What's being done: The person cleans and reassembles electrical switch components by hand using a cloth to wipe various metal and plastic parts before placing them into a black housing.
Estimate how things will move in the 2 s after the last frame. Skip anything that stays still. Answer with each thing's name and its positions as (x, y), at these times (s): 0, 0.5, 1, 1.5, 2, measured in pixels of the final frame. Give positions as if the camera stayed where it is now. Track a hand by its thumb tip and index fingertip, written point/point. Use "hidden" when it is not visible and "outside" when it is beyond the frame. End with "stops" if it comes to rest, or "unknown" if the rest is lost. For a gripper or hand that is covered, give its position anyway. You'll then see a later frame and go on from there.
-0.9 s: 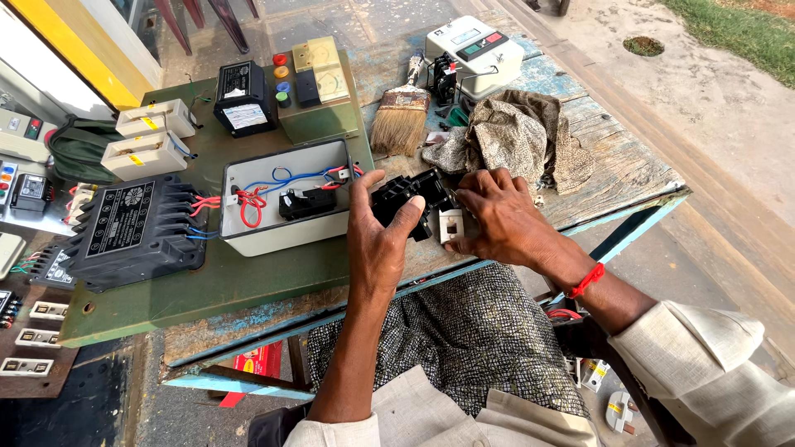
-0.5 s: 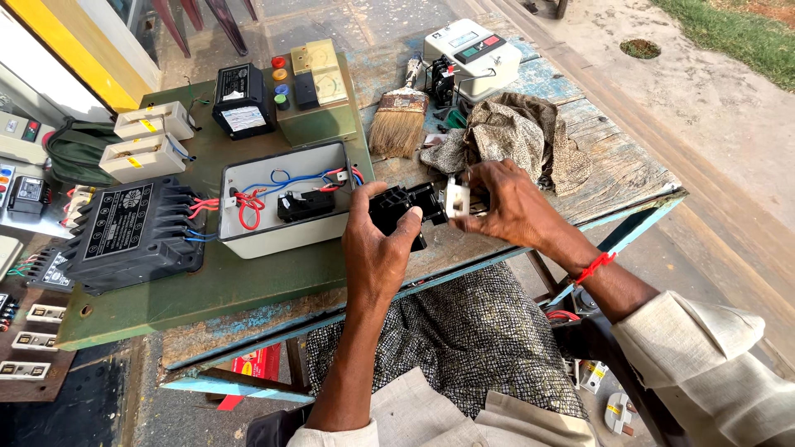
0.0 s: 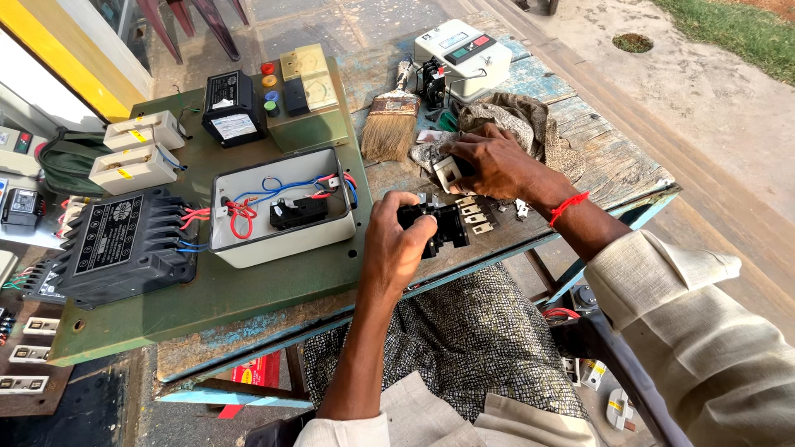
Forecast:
cream contact carrier with metal strips: (473, 214) (473, 214) (473, 214) (472, 219) (479, 194)
left hand: (432, 223)/(419, 202) (417, 216)/(416, 214) (416, 217)/(421, 208) (419, 217)/(421, 200) (432, 193)/(428, 174)
right hand: (450, 195)/(443, 148) (492, 193)/(496, 195) (489, 217)/(503, 214) (484, 210)/(494, 212) (492, 177)/(495, 177)

